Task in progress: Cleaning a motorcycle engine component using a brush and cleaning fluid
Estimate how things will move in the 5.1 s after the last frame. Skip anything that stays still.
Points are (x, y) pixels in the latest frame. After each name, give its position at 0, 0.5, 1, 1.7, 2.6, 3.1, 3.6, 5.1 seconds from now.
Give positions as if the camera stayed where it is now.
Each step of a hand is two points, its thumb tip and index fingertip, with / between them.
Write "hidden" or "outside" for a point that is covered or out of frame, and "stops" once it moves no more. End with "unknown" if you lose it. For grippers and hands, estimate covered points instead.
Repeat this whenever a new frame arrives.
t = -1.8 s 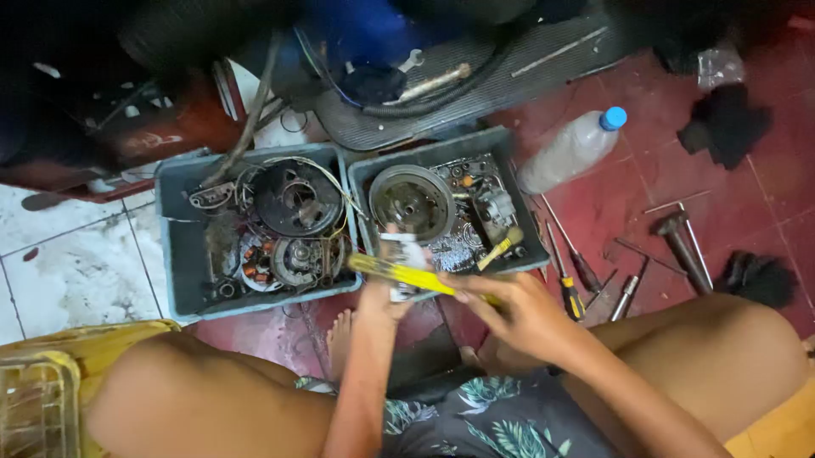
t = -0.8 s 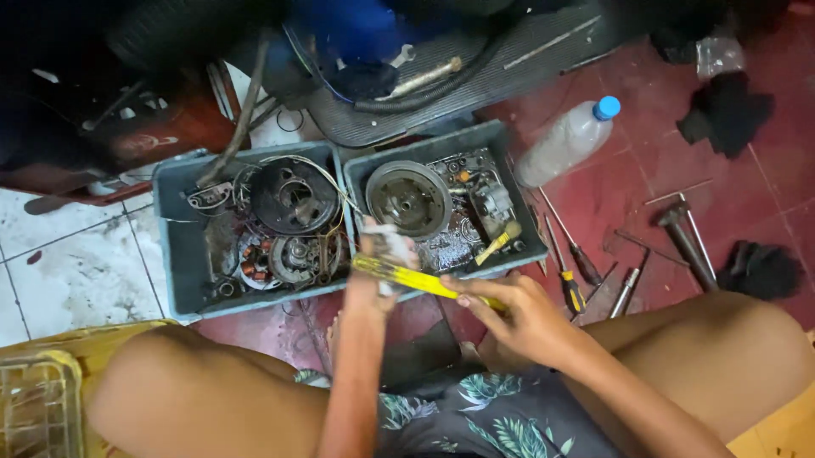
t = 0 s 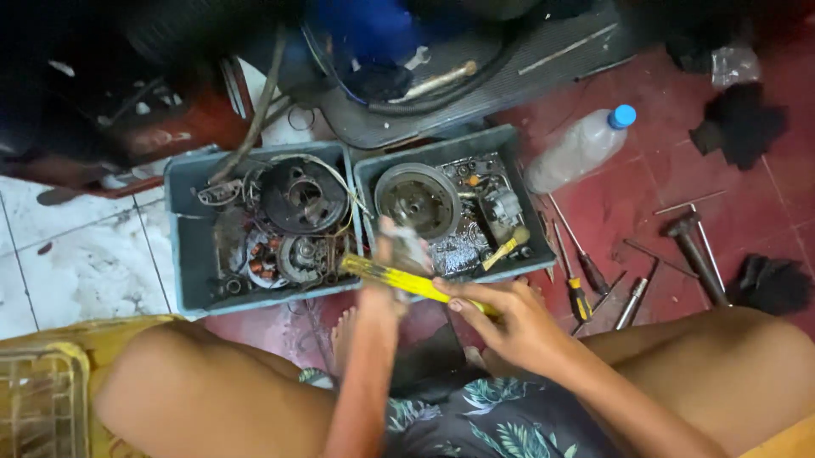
yellow-handled wire brush: (418, 285) (435, 280) (427, 278) (429, 285) (446, 288) (437, 292) stops
small silver metal engine component: (409, 258) (414, 259) (413, 259) (433, 266) (395, 260) (418, 272) (402, 262) (388, 258)
left hand: (387, 220)/(417, 234) (395, 222)/(422, 236) (404, 229)/(429, 227) (412, 233)/(436, 249) (363, 224)/(401, 236) (395, 236)/(435, 258) (376, 239)/(404, 235) (360, 227)/(390, 231)
right hand: (457, 308)/(434, 296) (468, 303)/(449, 292) (464, 305)/(448, 297) (467, 311)/(449, 282) (484, 310)/(466, 301) (476, 313)/(458, 306) (475, 310)/(454, 299) (469, 311)/(452, 304)

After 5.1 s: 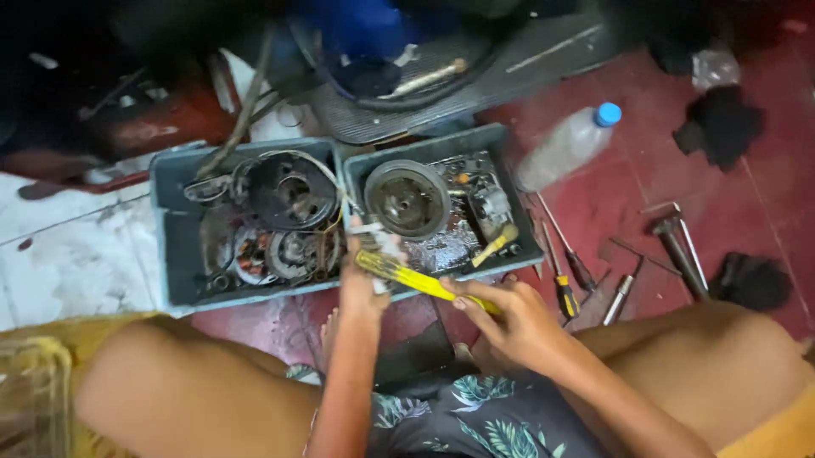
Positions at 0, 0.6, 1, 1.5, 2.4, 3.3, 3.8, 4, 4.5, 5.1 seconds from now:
small silver metal engine component: (379, 256) (379, 251) (410, 266) (380, 258) (383, 259) (390, 267) (416, 274) (375, 259) (396, 262) (405, 267)
left hand: (352, 224)/(382, 229) (347, 227)/(379, 229) (382, 231)/(413, 235) (347, 227)/(378, 231) (353, 230)/(377, 236) (365, 233)/(387, 240) (350, 227)/(382, 232) (345, 225)/(372, 221) (368, 222)/(394, 231) (388, 241)/(405, 237)

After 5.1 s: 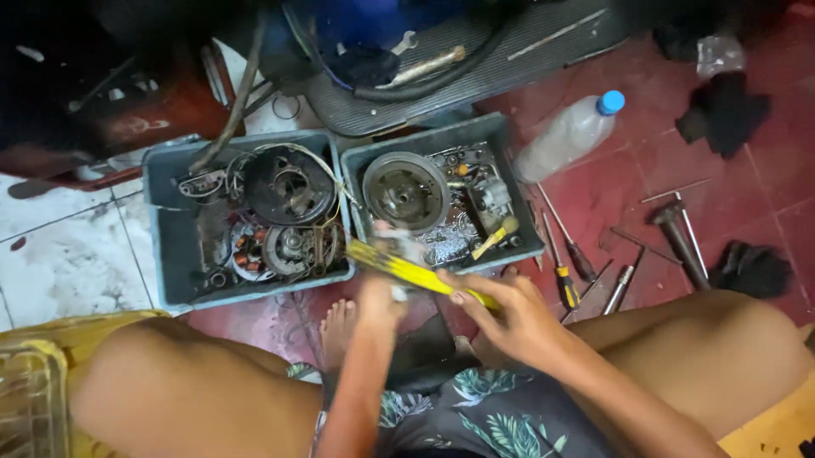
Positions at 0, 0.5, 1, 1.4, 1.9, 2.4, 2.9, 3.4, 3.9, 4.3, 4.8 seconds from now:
yellow-handled wire brush: (422, 277) (414, 280) (425, 279) (410, 275) (431, 281) (435, 276) (420, 271) (418, 284) (401, 278) (423, 284) (405, 281)
small silver metal engine component: (402, 260) (421, 269) (393, 255) (422, 268) (385, 254) (415, 260) (422, 263) (370, 254) (401, 264) (377, 258) (424, 279)
left hand: (385, 233)/(402, 229) (397, 231)/(420, 246) (366, 221)/(392, 229) (403, 240)/(406, 228) (359, 220)/(392, 233) (393, 226)/(412, 236) (400, 228)/(419, 240) (340, 221)/(371, 227) (374, 227)/(406, 242) (343, 222)/(376, 232) (388, 249)/(411, 253)
right hand: (455, 299)/(440, 289) (454, 303)/(435, 277) (460, 306)/(449, 283) (449, 291)/(435, 283) (463, 305)/(446, 281) (467, 299)/(452, 275) (457, 294)/(442, 275) (455, 306)/(438, 282) (439, 301)/(423, 278) (464, 307)/(445, 283) (450, 304)/(441, 299)

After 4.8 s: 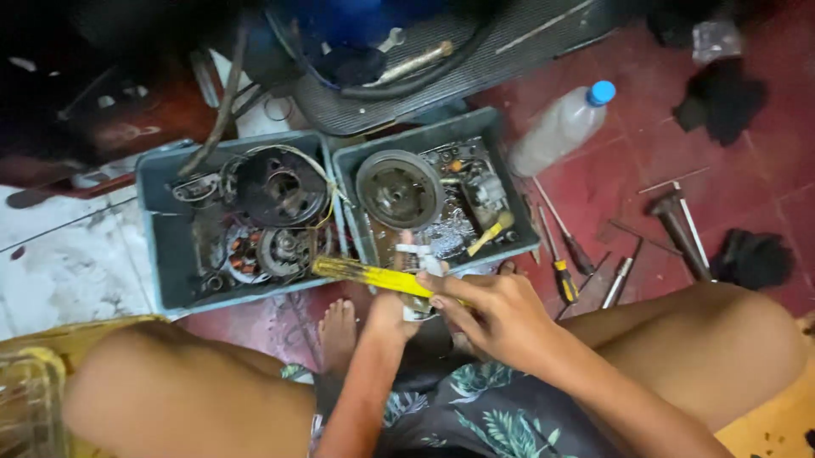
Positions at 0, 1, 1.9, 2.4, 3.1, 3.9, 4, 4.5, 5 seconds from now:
yellow-handled wire brush: (392, 280) (438, 286) (444, 294) (446, 288) (432, 293) (407, 274) (416, 272) (422, 277) (411, 289)
small silver metal engine component: (419, 277) (361, 259) (376, 264) (382, 262) (406, 270) (398, 262) (393, 261) (362, 253) (337, 248)
left hand: (382, 248)/(405, 251) (327, 224)/(364, 235) (342, 223)/(378, 232) (351, 222)/(381, 233) (382, 227)/(415, 250) (371, 232)/(379, 225) (359, 233)/(377, 227) (324, 229)/(350, 227) (300, 224)/(325, 235)
right hand: (438, 302)/(429, 297) (486, 309)/(465, 281) (484, 314)/(465, 297) (486, 307)/(465, 284) (468, 308)/(453, 291) (443, 299)/(426, 268) (452, 296)/(434, 266) (450, 299)/(435, 276) (442, 308)/(423, 284)

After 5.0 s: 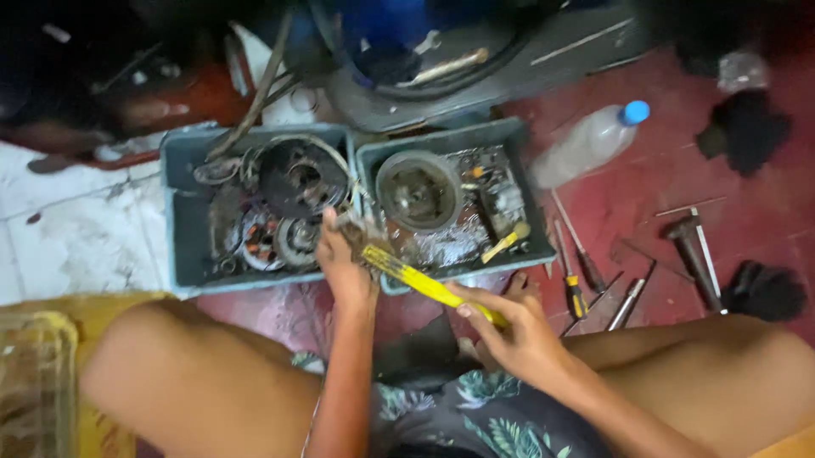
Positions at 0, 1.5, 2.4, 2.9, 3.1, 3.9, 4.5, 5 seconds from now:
yellow-handled wire brush: (434, 290) (457, 277) (453, 272) (452, 302) (450, 288) (450, 301) stops
left hand: (327, 216)/(350, 228) (332, 222)/(354, 218) (326, 227)/(356, 225) (327, 226)/(363, 229) (323, 228)/(357, 224) (329, 234)/(362, 230) (325, 226)/(359, 228) (334, 230)/(365, 227)
right hand: (464, 311)/(447, 286) (488, 305)/(474, 274) (488, 299)/(474, 267) (477, 325)/(462, 301) (485, 313)/(471, 301) (486, 326)/(470, 316) (484, 329)/(468, 320) (487, 323)/(470, 303)

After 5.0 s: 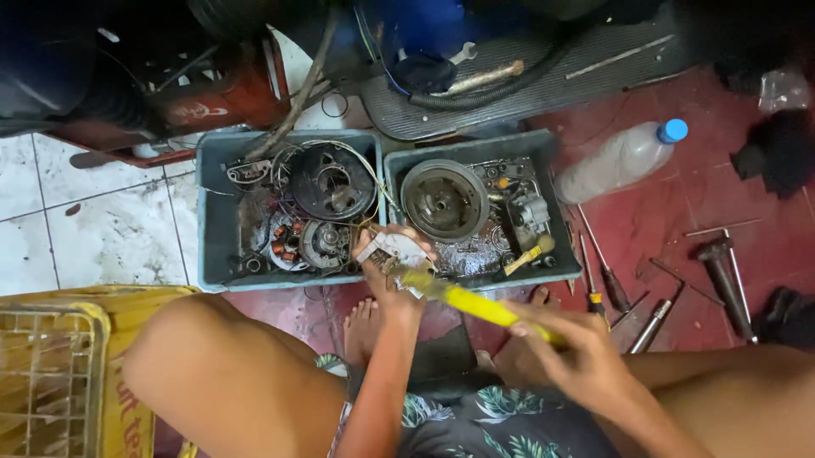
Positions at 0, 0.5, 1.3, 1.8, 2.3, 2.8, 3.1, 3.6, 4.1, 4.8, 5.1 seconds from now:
yellow-handled wire brush: (480, 307) (478, 305) (483, 311) (476, 326) (472, 331) (477, 320) (468, 330) (496, 296) (502, 284) (494, 297) (504, 295)
small silver metal engine component: (396, 261) (422, 269) (423, 273) (457, 291) (462, 293) (454, 281) (464, 286) (443, 279) (441, 276) (456, 288) (448, 286)
left hand: (364, 234)/(395, 233) (411, 226)/(428, 240) (408, 236)/(424, 244) (439, 258)/(448, 255) (414, 246)/(433, 250) (420, 247)/(442, 242) (455, 250)/(469, 243) (417, 248)/(435, 238) (419, 246)/(440, 251) (445, 241)/(457, 257) (438, 245)/(450, 257)
right hand: (518, 336)/(502, 315) (519, 328)/(502, 296) (523, 329)/(519, 318) (506, 332)/(531, 334) (519, 311)/(525, 322) (526, 298)/(528, 310) (511, 306)/(520, 319) (536, 279)/(554, 304) (546, 273)/(555, 292) (541, 286)/(547, 304) (538, 281)/(551, 293)

